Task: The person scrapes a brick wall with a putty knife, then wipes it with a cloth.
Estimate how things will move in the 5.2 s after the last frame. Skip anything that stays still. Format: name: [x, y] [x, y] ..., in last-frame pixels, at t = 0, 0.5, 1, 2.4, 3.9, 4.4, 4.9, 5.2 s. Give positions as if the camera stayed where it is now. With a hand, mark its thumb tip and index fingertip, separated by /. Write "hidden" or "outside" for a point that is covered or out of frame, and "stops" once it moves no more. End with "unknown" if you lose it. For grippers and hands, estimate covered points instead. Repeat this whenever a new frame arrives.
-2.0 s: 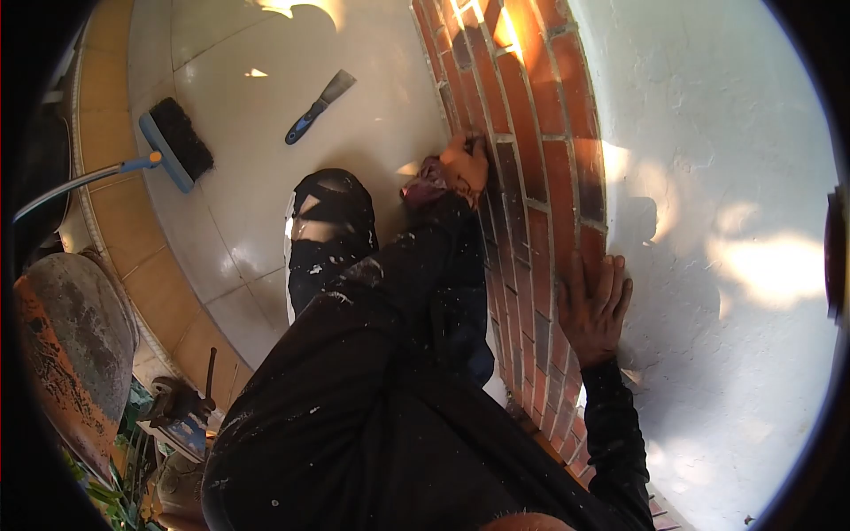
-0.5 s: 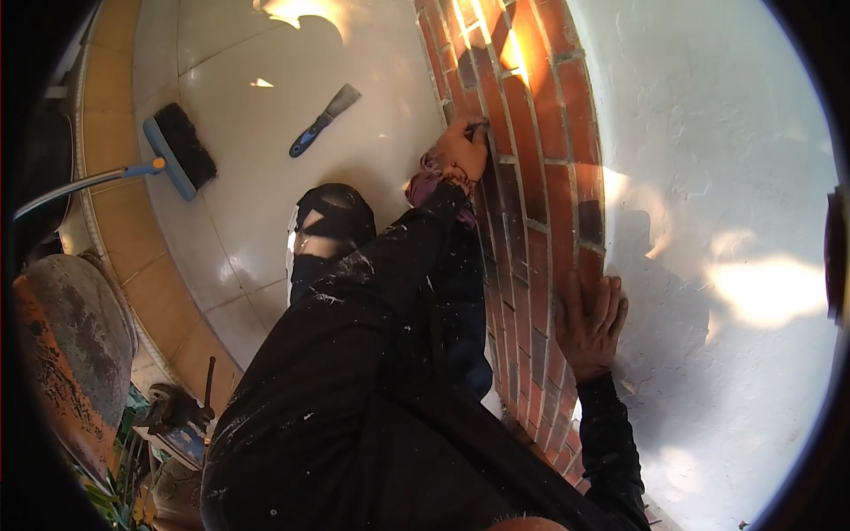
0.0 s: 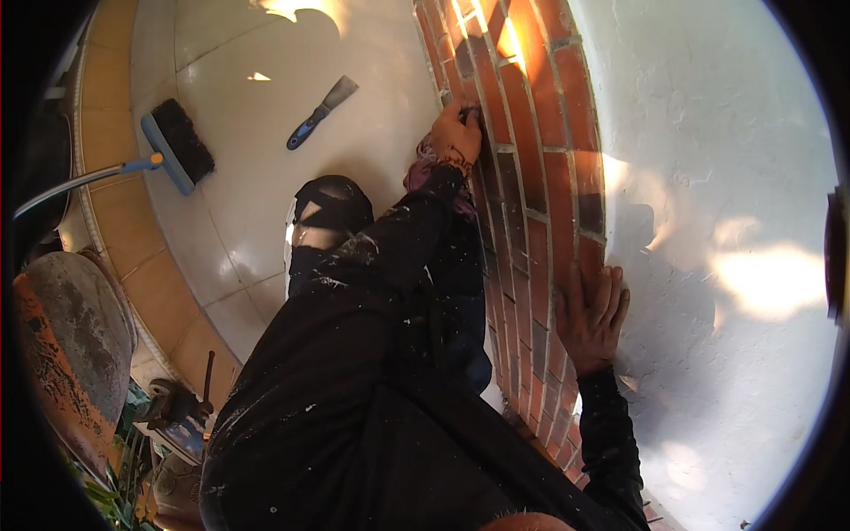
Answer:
purple-pink cloth rag: [425, 173] [425, 171] [424, 175] [428, 179] [451, 171] [452, 173] stops
left hand: [476, 114]/[472, 107] [473, 112]/[470, 107] [477, 118]/[477, 112] [471, 109]/[467, 106] [467, 60]/[461, 59] [467, 59]/[464, 56] [468, 53]/[465, 50] [463, 47]/[462, 48]

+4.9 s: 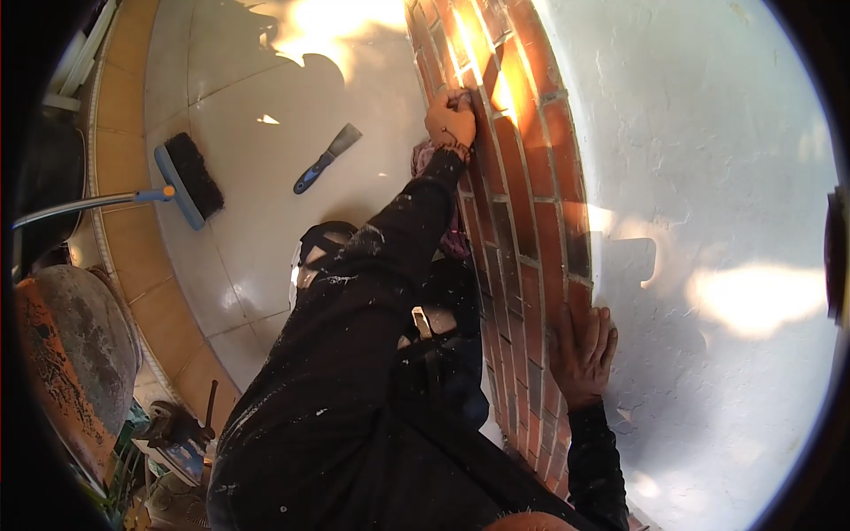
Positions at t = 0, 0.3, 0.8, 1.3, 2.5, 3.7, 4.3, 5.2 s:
purple-pink cloth rag: [453, 228] [450, 225] [430, 188] [444, 211] [444, 257] [437, 262] [435, 270] [441, 273]
left hand: [464, 104]/[462, 101] [460, 98]/[459, 98] [485, 137]/[482, 136] [502, 224]/[498, 217] [500, 236]/[498, 232] [491, 220]/[490, 214] [492, 264]/[491, 259] [499, 286]/[499, 282]

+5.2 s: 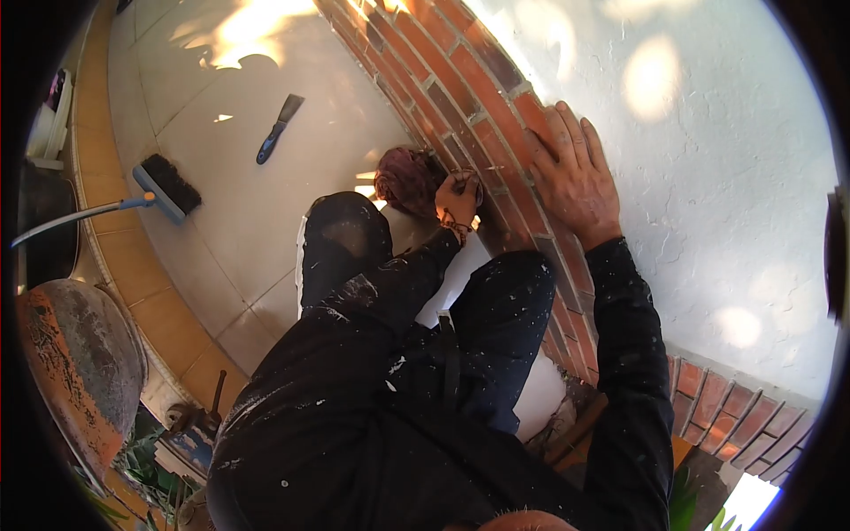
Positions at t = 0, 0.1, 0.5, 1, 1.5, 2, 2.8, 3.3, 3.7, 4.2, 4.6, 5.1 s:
left hand: [472, 172]/[472, 171] [471, 174]/[472, 173] [464, 163]/[464, 163] [463, 165]/[462, 167] [465, 165]/[463, 166] [467, 162]/[466, 162] [463, 156]/[460, 156] [452, 145]/[453, 146] [463, 164]/[462, 166] [447, 140]/[445, 142] [442, 145]/[440, 147] [452, 172]/[449, 173]

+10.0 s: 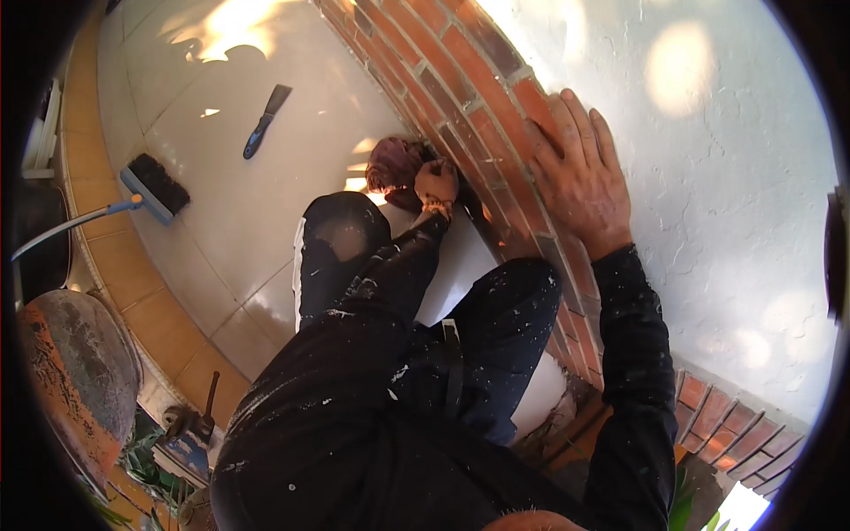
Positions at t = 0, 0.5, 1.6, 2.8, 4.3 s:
left hand: [445, 156]/[439, 159] [444, 156]/[440, 157] [437, 165]/[422, 167] [446, 158]/[435, 161] [431, 138]/[428, 142]

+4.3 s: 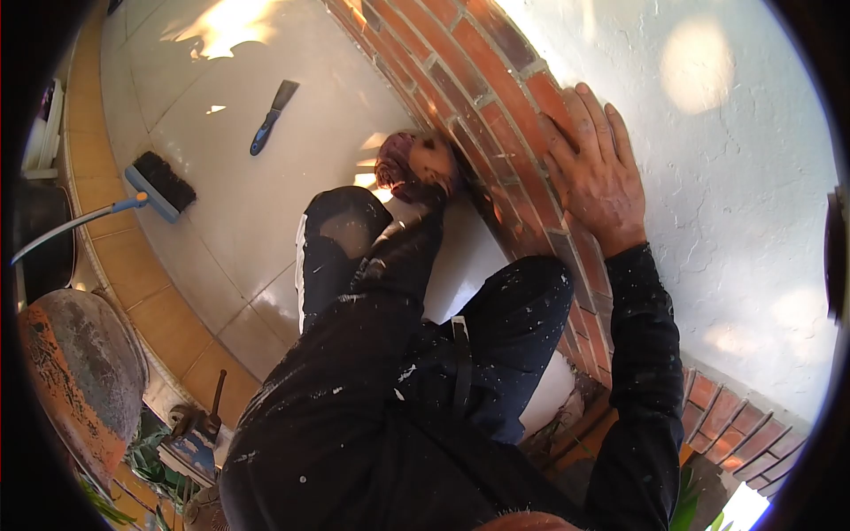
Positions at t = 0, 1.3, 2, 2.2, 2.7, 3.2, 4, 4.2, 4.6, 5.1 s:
purple-pink cloth rag: [400, 163] [412, 168] [426, 183] [427, 188] [413, 178] [408, 162] [315, 110] [323, 113] [331, 107] [327, 106]
left hand: [441, 133]/[438, 137] [474, 174]/[470, 173] [495, 188]/[492, 187] [480, 197]/[475, 195] [456, 176]/[449, 181] [363, 94]/[367, 101] [334, 79]/[341, 85] [343, 68]/[345, 74] [363, 30]/[362, 32] [359, 32]/[358, 30]
right hand: [561, 153]/[550, 115] [557, 154]/[548, 114] [560, 154]/[552, 116] [557, 154]/[553, 117] [555, 154]/[555, 117] [566, 157]/[558, 119] outside outside outside outside

